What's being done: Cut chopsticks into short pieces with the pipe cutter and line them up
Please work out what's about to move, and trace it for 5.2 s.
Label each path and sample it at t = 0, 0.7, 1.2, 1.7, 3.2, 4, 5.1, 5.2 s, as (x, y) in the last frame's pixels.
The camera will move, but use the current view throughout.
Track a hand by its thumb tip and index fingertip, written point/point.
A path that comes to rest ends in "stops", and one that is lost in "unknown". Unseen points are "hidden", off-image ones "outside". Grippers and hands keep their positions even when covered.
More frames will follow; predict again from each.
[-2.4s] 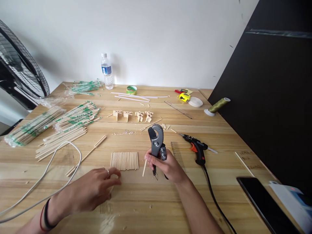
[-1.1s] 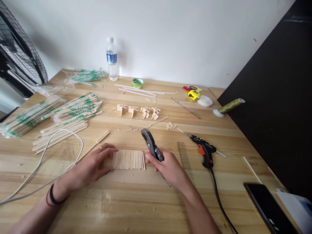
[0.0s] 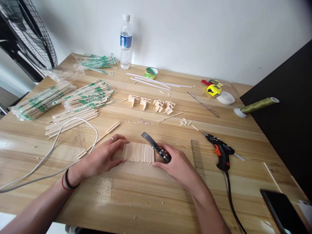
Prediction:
grey pipe cutter: (156, 148) (161, 145) (164, 144) (172, 140) (212, 136) (213, 137) (196, 141) (184, 146)
wooden stick measuring jig: (99, 140) (99, 140) (99, 140) (99, 140) (135, 151) (137, 163) (131, 149) (131, 150)
wooden chopstick: hidden hidden hidden hidden (158, 151) (159, 154) (158, 129) (160, 128)
left hand: (123, 158)/(131, 144) (119, 146)/(127, 145) (108, 134)/(112, 127) (81, 125)/(84, 127) (134, 153)/(130, 152) (133, 166)/(131, 172) (130, 150)/(129, 156) (130, 151)/(130, 156)
right hand: (154, 163)/(153, 147) (156, 156)/(158, 157) (157, 155)/(159, 155) (164, 145)/(160, 147) (193, 138)/(189, 140) (189, 137)/(187, 139) (182, 142)/(181, 137) (176, 145)/(175, 137)

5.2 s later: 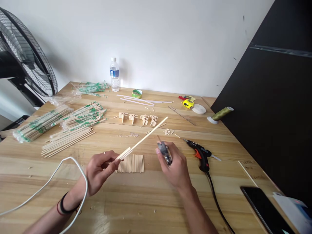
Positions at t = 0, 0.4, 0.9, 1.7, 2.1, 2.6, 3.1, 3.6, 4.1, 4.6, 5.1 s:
grey pipe cutter: (164, 151) (143, 169) (141, 160) (138, 160) (136, 173) (136, 175) (137, 175) (130, 175) (160, 154) (164, 150) (165, 148)
wooden stick measuring jig: (120, 157) (126, 170) (125, 166) (90, 154) stops
wooden chopstick: (143, 138) (160, 159) (152, 149) (139, 148) (133, 146) (134, 146) (142, 157) (117, 142) (147, 161) (145, 164) (147, 161)
short chopstick piece: hidden hidden hidden hidden hidden hidden hidden (110, 187) (107, 182) (105, 179) (112, 162)
left hand: (120, 159)/(121, 165) (126, 172)/(131, 174) (124, 169)/(128, 171) (114, 156)/(118, 141) (129, 179)/(140, 165) (128, 183)/(139, 169) (126, 184)/(139, 169) (116, 185)/(127, 167) (127, 198)/(139, 197) (104, 183)/(109, 169) (112, 167)/(115, 154)
right hand: (159, 152)/(157, 145) (149, 163)/(141, 151) (147, 163)/(145, 161) (145, 165)/(143, 163) (136, 175)/(131, 168) (134, 175)/(132, 173) (135, 173)/(134, 172) (138, 172)/(137, 174) (142, 162)/(141, 167) (147, 157)/(147, 163) (148, 154)/(149, 162)

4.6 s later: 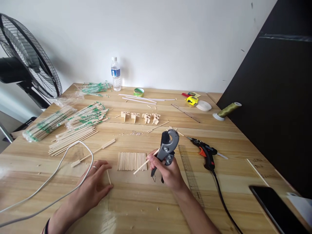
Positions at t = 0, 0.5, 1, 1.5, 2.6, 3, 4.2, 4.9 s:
wooden stick measuring jig: (94, 153) (94, 153) (94, 153) (94, 153) (94, 153) (109, 148) (138, 166) (138, 166)
wooden chopstick: (147, 162) (149, 159) (149, 159) (149, 158) (150, 160) (154, 157) (149, 156) (149, 156)
short chopstick piece: (109, 177) (115, 160) (117, 160) stops
left hand: (108, 181)/(112, 167) (115, 165)/(118, 152) (117, 167)/(121, 150) (116, 167)/(121, 152) (110, 156)/(116, 146) (109, 149)/(108, 151) (139, 170)/(143, 171) (140, 169)/(143, 171)
right hand: (149, 155)/(149, 161) (150, 152)/(151, 160) (150, 152)/(150, 159) (151, 152)/(153, 161) (151, 152)/(153, 162) (153, 148)/(153, 155) (149, 153)/(148, 156) (148, 154)/(146, 152)

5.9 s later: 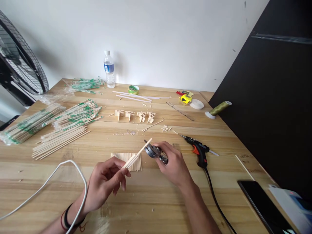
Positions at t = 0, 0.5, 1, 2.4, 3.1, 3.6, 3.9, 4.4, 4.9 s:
grey pipe cutter: (156, 153) (144, 169) (139, 158) (124, 183) (122, 181) (121, 176) (135, 172) (155, 154) (157, 146)
wooden stick measuring jig: (126, 165) (128, 174) (125, 165) (83, 158) stops
wooden chopstick: (139, 153) (146, 162) (137, 152) (117, 160) hidden hidden hidden (137, 176) (149, 166)
short chopstick piece: hidden hidden hidden hidden hidden (105, 195) (105, 195) (108, 184) (103, 160)
left hand: (127, 168)/(128, 175) (130, 177)/(131, 183) (127, 169)/(128, 172) (119, 189)/(125, 177) (117, 188)/(124, 176) (94, 184)/(101, 171) (122, 227)/(137, 220) (108, 183)/(106, 188) (100, 163)/(99, 168)
right hand: (157, 155)/(151, 149) (152, 161)/(142, 151) (145, 161)/(145, 162) (129, 183)/(127, 180) (127, 179)/(127, 177) (135, 177)/(131, 174) (122, 188)/(126, 193) (139, 164)/(138, 168) (146, 153)/(153, 165)

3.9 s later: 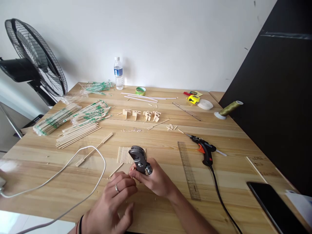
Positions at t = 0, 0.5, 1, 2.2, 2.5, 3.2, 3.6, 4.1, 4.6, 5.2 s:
grey pipe cutter: (140, 161) (159, 147) (161, 141) (160, 140) (152, 144) (155, 143) (153, 146) (150, 149) (152, 147) (154, 143)
wooden chopstick: hidden (142, 164) (153, 159) (156, 157) (153, 160) (147, 156) stops
short chopstick piece: (116, 170) (117, 170) (113, 151) (118, 154) stops
left hand: (129, 203)/(141, 197) (117, 171)/(115, 175) (110, 154)/(109, 159) (116, 160)/(123, 145) (117, 160)/(123, 146) (118, 159)/(124, 147) (119, 160)/(124, 147) (119, 161)/(124, 147) (119, 156)/(122, 144) (89, 137)/(88, 139)
right hand: (129, 171)/(132, 177) (144, 154)/(144, 159) (150, 147)/(157, 159) (153, 146)/(163, 157) (150, 150)/(153, 156) (148, 150)/(148, 151) (148, 159)/(149, 156) (149, 163)/(147, 153) (149, 159)/(149, 150) (147, 150)/(147, 154)

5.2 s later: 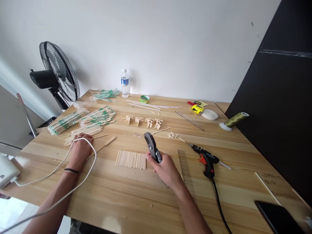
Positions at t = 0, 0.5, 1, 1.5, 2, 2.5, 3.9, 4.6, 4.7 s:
grey pipe cutter: (153, 148) (157, 146) (175, 142) (174, 142) (174, 142) (172, 142) (140, 165) (140, 157) (142, 155)
wooden stick measuring jig: (99, 150) (99, 150) (107, 143) (125, 159) (128, 164) (127, 165) (124, 161) (123, 159) (125, 155)
wooden chopstick: hidden (133, 144) (147, 159) (147, 157) (148, 154) (146, 154) (160, 161) (147, 147) (148, 145)
left hand: (94, 138)/(93, 140) (124, 147)/(123, 151) (111, 144)/(109, 141) (127, 160)/(130, 161) (130, 166)/(134, 169) (130, 167)/(133, 169) (126, 162)/(132, 164) (126, 160)/(130, 161) (124, 156)/(127, 157)
right hand: (146, 154)/(146, 158) (144, 153)/(143, 156) (160, 143)/(160, 148) (160, 144)/(162, 146) (157, 145)/(161, 147) (156, 144)/(159, 148) (145, 157)/(140, 149) (146, 159)/(143, 159) (148, 158)/(147, 159)

